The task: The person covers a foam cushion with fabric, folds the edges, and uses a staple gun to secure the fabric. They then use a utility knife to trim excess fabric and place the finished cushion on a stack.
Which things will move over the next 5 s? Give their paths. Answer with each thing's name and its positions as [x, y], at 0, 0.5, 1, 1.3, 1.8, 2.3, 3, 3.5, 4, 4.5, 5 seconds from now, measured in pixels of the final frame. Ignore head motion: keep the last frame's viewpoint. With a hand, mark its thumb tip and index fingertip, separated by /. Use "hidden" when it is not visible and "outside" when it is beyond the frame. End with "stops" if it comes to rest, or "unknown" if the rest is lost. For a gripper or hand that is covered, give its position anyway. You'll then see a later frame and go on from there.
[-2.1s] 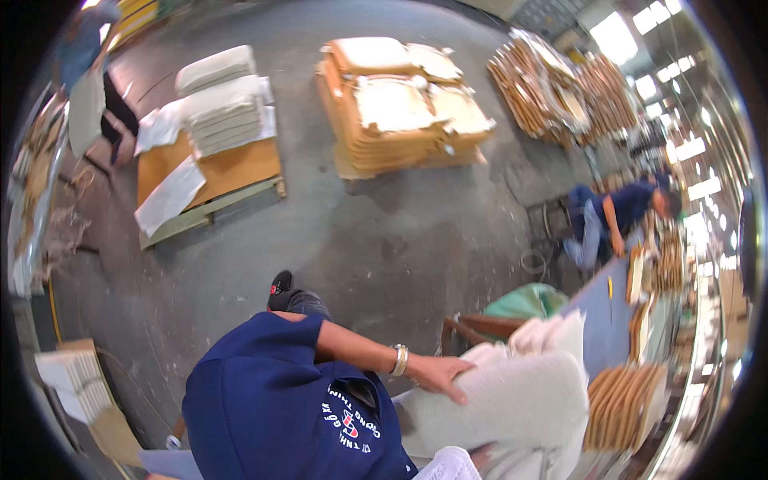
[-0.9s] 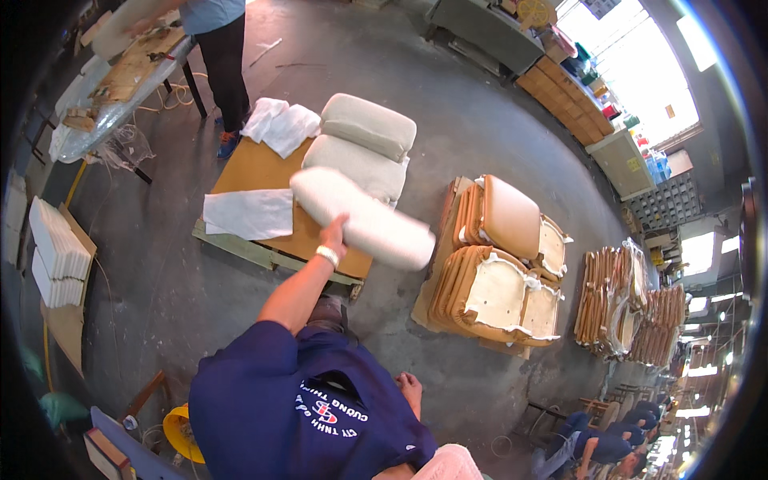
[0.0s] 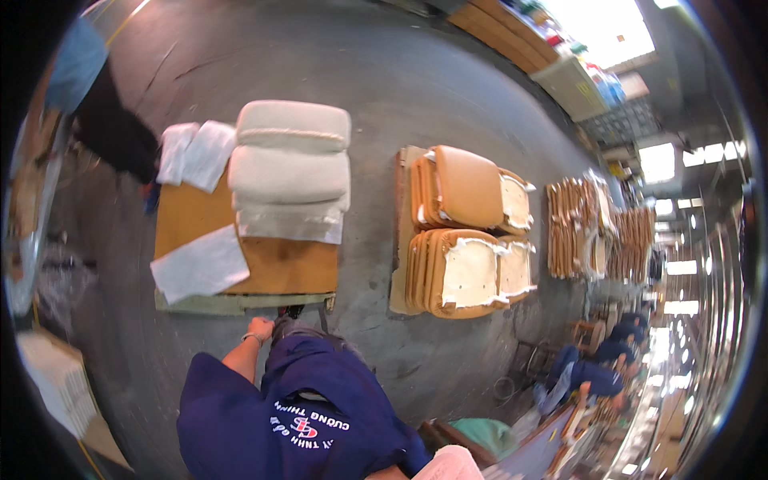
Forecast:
left hand: [272, 323]/[269, 327] [327, 249]/[328, 250] [398, 373]/[391, 370] outside outside outside outside/[457, 470] outside outside outside outside
right hand: [371, 399]/[373, 396] [373, 398]/[372, 395] [328, 424]/[323, 423] [364, 453]/[365, 451] [339, 445]/[336, 442] outside outside outside outside outside outside

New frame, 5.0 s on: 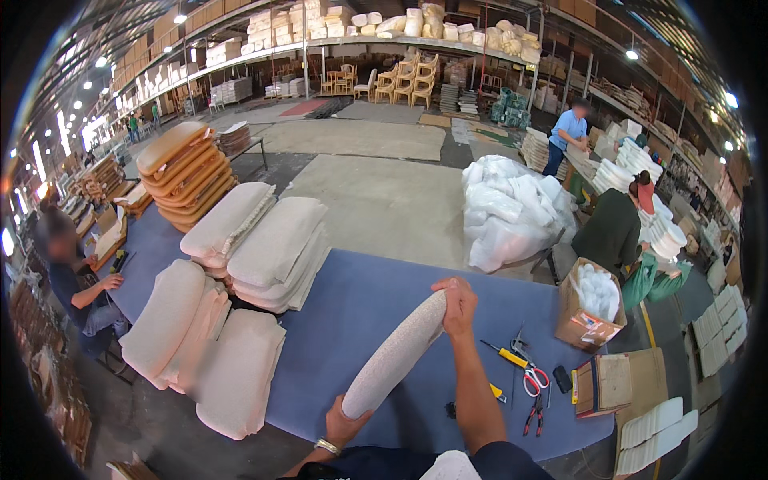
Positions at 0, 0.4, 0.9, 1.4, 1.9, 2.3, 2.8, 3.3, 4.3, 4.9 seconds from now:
beige fabric-covered cushion with open edge: [396, 353] [375, 394] [374, 407] [369, 403] [398, 370] [398, 315] [400, 311] [377, 315] [401, 334] [401, 335]
left hand: [373, 412]/[350, 395] [348, 428]/[328, 402] [408, 368]/[408, 358] [407, 346]/[402, 357] [440, 362]/[447, 325] [400, 306]/[389, 270] [388, 283]/[389, 261] [364, 305]/[345, 262] [392, 331]/[385, 292] [406, 315]/[398, 282]
right hand: [453, 279]/[438, 286] [425, 325]/[419, 333] [418, 357]/[420, 347] [416, 326]/[413, 344] [489, 304]/[459, 314] [432, 265]/[409, 252] [424, 268]/[410, 253] [364, 321]/[370, 289] [412, 316]/[421, 285] [414, 317]/[424, 305]

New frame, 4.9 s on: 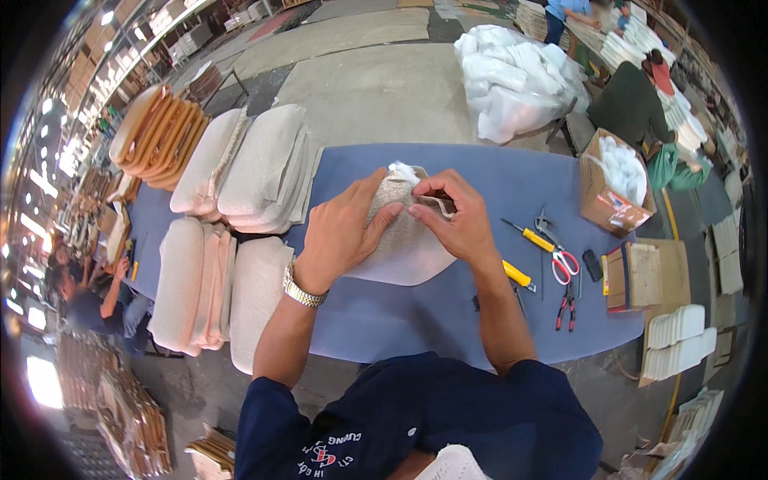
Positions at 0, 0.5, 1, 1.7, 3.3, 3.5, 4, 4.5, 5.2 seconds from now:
beige fabric-covered cushion with open edge: [398, 234] [413, 243] [417, 242] [408, 243] [381, 270] [371, 287] [375, 291] [379, 293] [407, 221]
left hand: [398, 209]/[382, 170] [406, 227]/[399, 192] [399, 228]/[402, 193] [396, 201]/[384, 205] [327, 206]/[365, 184] [363, 293]/[354, 229] [358, 338]/[356, 268] [368, 330]/[360, 265] [393, 284]/[388, 265]
right hand: [410, 208]/[420, 192] [413, 209]/[423, 199] [440, 189]/[441, 196] [402, 215]/[421, 215] [393, 353]/[407, 349] [380, 384]/[384, 379] [373, 375]/[372, 368] [387, 272]/[378, 258] [470, 170]/[452, 172]

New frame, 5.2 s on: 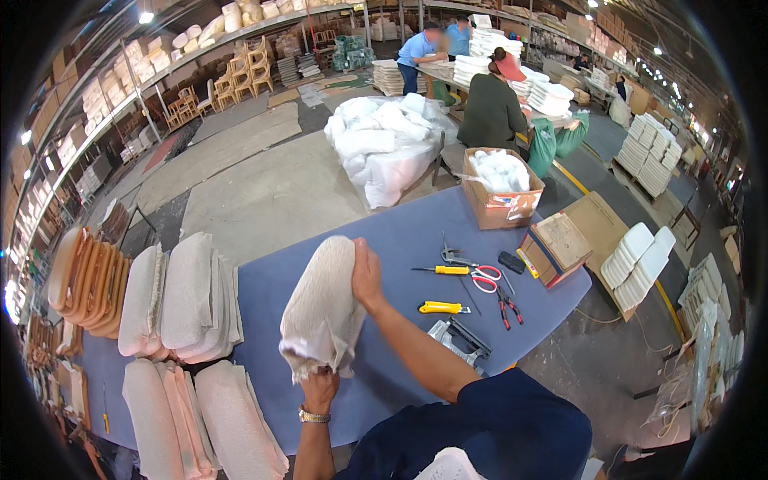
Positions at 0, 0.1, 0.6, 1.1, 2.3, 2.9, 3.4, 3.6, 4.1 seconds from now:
beige fabric-covered cushion with open edge: [324, 306] [327, 310] [351, 357] [353, 343] [334, 311] [333, 308] [332, 312] [332, 312] [323, 302]
left hand: [338, 364]/[327, 350] [346, 355]/[328, 339] [336, 327]/[327, 323] [338, 302]/[319, 288] [310, 279]/[310, 278] [325, 287]/[314, 277] stops
right hand: [356, 242]/[344, 249] [355, 243]/[347, 250] [326, 304]/[338, 288] [346, 280]/[344, 269] [341, 290]/[339, 284] [322, 273]/[324, 273] [335, 266]/[337, 267] stops

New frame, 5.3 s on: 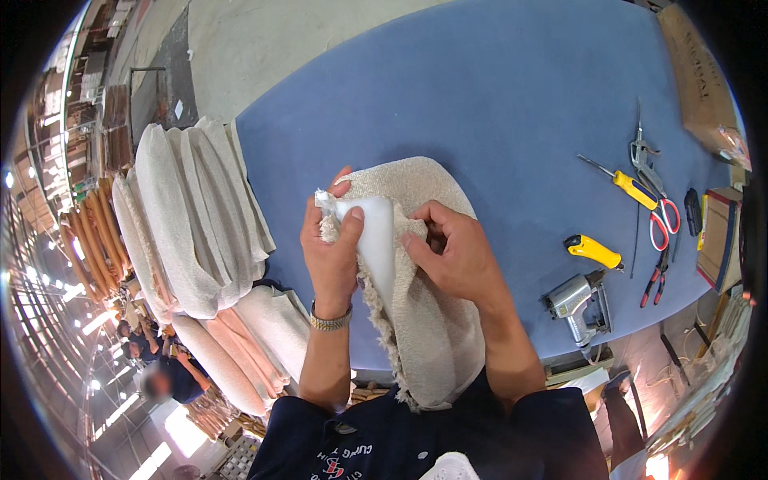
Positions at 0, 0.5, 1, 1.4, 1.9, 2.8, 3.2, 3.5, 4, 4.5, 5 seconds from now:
beige fabric-covered cushion with open edge: [410, 276] [391, 274] [366, 475] outside outside outside [461, 407] [366, 444] [391, 347] [311, 462] [319, 471]
left hand: [355, 211]/[350, 186] [328, 257]/[262, 199] [325, 478]/[242, 446] outside outside outside outside outside/[275, 459] [313, 465]/[250, 437] [281, 456]/[253, 436] [309, 475]/[273, 466]
right hand: [402, 240]/[410, 226] [386, 302]/[381, 284] outside/[387, 467] [394, 479]/[392, 475] [379, 478]/outside outside [582, 259]/[541, 225] [444, 333]/[442, 340] [312, 398]/[311, 387] [372, 473]/[361, 474] [315, 468]/[289, 464]

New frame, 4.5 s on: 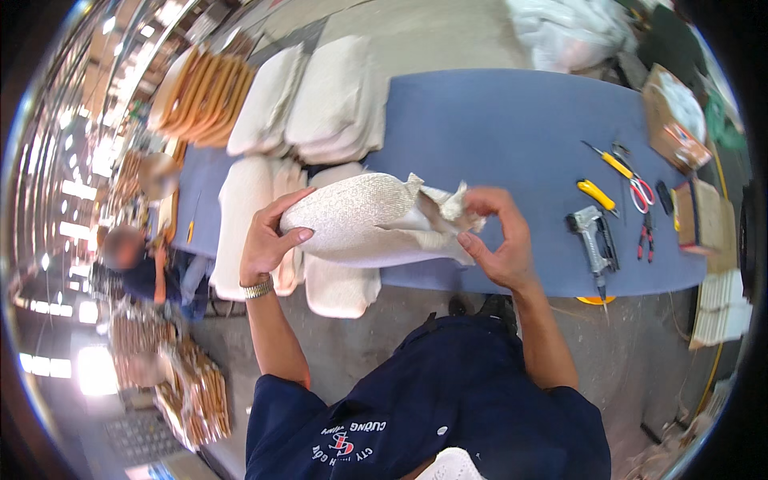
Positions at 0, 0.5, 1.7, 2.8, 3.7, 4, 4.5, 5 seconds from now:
beige fabric-covered cushion with open edge: [378, 220] [356, 271] [352, 260] [419, 192] [413, 155] [472, 155] [491, 204] [502, 229]
left hand: [317, 237]/[313, 193] [320, 298]/[296, 244] [348, 261]/[336, 215] [442, 132]/[422, 135] [395, 157]/[369, 137] [458, 212]/[431, 186] [506, 200]/[481, 170] [513, 111]/[513, 119]
right hand: [450, 245]/[452, 213] [350, 270]/[338, 228] [366, 229]/[389, 236] [463, 86]/[467, 127] [466, 75]/[469, 108] [517, 63]/[508, 90] [531, 108]/[527, 112] [517, 125]/[522, 126]

